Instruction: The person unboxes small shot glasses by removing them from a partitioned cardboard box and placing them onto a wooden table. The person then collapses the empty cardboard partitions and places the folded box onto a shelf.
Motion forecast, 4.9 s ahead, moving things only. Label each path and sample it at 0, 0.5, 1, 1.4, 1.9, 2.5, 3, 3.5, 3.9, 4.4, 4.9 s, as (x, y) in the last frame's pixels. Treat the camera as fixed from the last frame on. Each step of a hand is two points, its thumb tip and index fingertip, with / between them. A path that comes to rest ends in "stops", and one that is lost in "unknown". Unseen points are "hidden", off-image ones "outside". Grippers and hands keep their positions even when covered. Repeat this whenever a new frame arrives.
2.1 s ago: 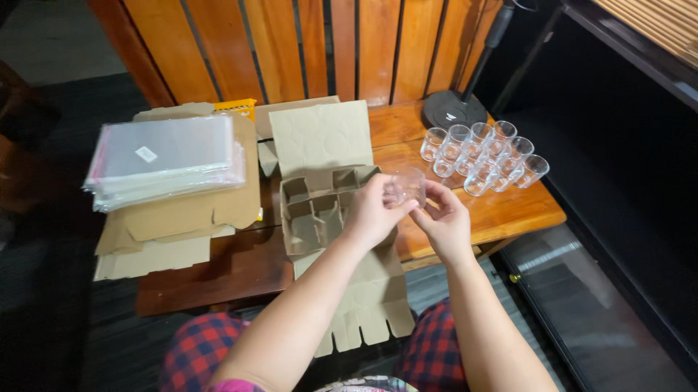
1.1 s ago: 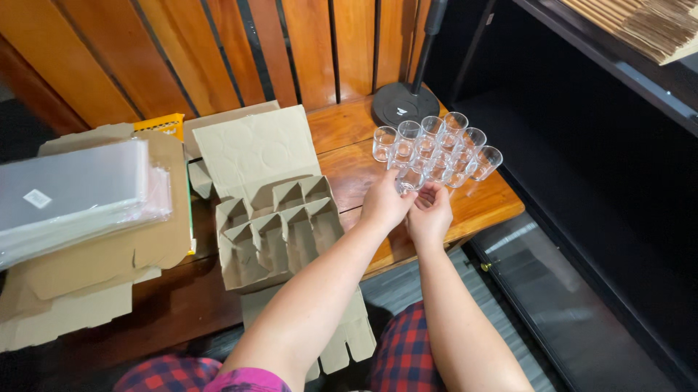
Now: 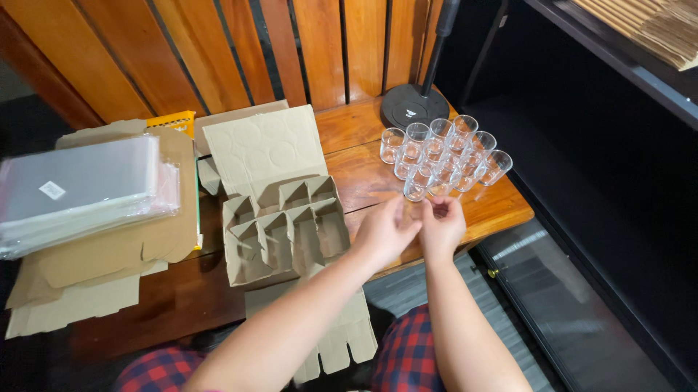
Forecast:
left hand: (423, 224)/(405, 208) (301, 313)/(302, 300) (247, 355)/(238, 354) (247, 364)/(245, 362) (243, 379)/(254, 359) (218, 297)/(196, 267) (240, 272)/(230, 255) (241, 253)/(236, 256) (259, 241)/(257, 220) (277, 236)/(270, 209) (277, 236)/(270, 210)
right hand: (426, 199)/(434, 201) (383, 256)/(388, 257) (366, 321)/(374, 309) (365, 325)/(368, 326) (373, 322)/(363, 316) (348, 258)/(354, 225) (332, 242)/(329, 228) (328, 230)/(328, 224) (302, 226)/(299, 205) (282, 229)/(287, 203) (281, 228)/(288, 209)

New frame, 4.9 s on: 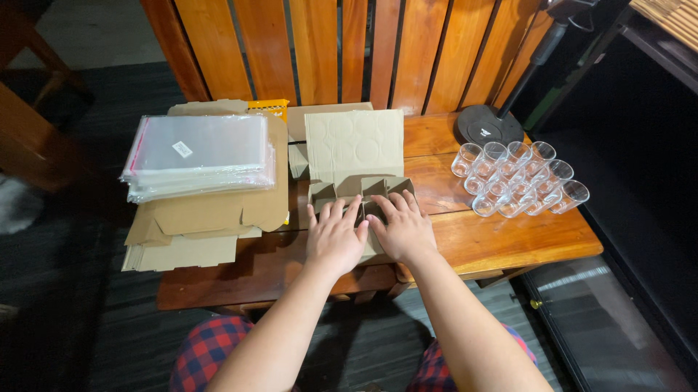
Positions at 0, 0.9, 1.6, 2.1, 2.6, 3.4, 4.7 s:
left hand: (366, 223)/(359, 198) (366, 224)/(358, 199) (366, 224)/(359, 199) (366, 224)/(358, 200) (351, 200)/(333, 177) (317, 165)/(321, 172) (330, 230)/(303, 217)
right hand: (369, 216)/(373, 200) (370, 216)/(373, 199) (371, 217)/(373, 201) (371, 217)/(373, 200) (373, 215)/(373, 200) (395, 209)/(420, 176) (418, 223)/(418, 209)

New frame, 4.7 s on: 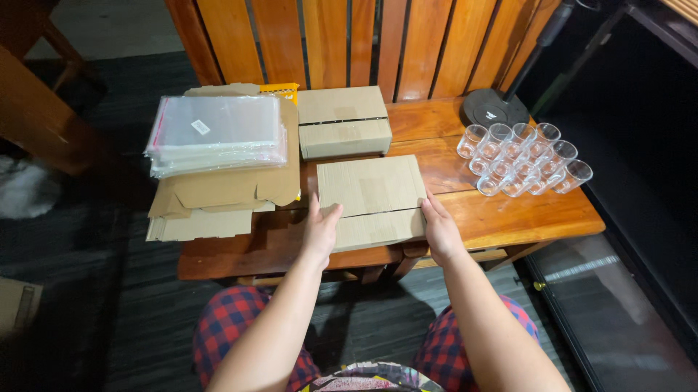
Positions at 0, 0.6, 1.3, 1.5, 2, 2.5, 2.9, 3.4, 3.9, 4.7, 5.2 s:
partitioned cardboard box: (371, 203) (375, 211) (427, 215) (446, 217) (506, 215) (495, 204) (486, 185) (566, 157) (616, 121) (632, 106) (613, 122)
left hand: (340, 206)/(314, 195) (348, 215)/(312, 213) (404, 226)/(367, 236) (434, 235)/(386, 244) (461, 222)/(435, 213) (448, 231)/(425, 217) (445, 203)/(420, 189) (517, 163)/(495, 146) (565, 119)/(549, 106) (598, 92)/(588, 82) (578, 114)/(563, 105)
right hand: (424, 201)/(424, 188) (433, 210)/(431, 210) (431, 268)/(447, 254) (459, 271)/(473, 257) (533, 277)/(537, 258) (521, 275)/(519, 250) (511, 245)/(512, 237) (581, 223)/(589, 216) (593, 192)/(626, 175) (632, 152)/(627, 143) (621, 157)/(607, 152)

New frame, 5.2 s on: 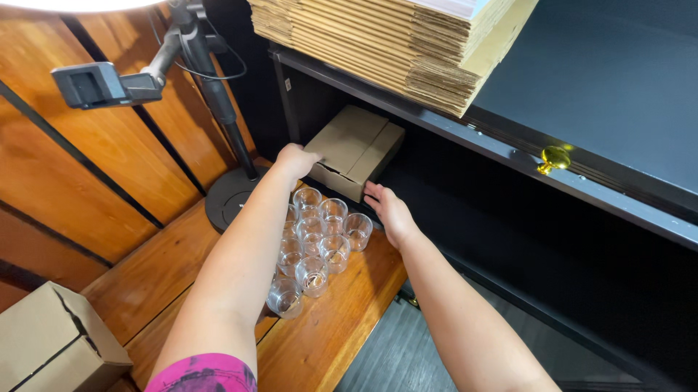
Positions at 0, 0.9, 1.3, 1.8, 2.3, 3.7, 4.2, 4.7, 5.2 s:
left hand: (320, 157)/(304, 150) (291, 207)/(274, 184) (261, 335)/(254, 324) (309, 365)/(302, 360) (309, 370)/(301, 360) (305, 364)/(300, 362) (300, 361)/(296, 359) (290, 355)/(288, 352) (290, 353)/(286, 351)
right hand: (380, 189)/(369, 182) (413, 214)/(400, 209) (373, 309)/(372, 300) (320, 391)/(315, 372) outside/(319, 376) stops

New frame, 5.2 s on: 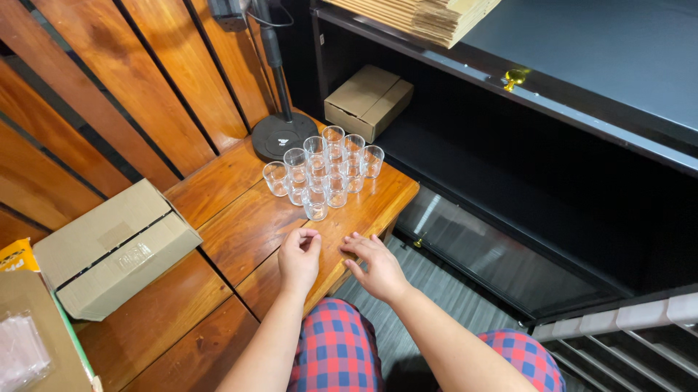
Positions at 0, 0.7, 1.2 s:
left hand: (319, 237)/(316, 234) (306, 219)/(295, 208) (311, 220)/(297, 202)
right hand: (345, 261)/(341, 250) (323, 240)/(333, 208) (320, 227)/(328, 200)

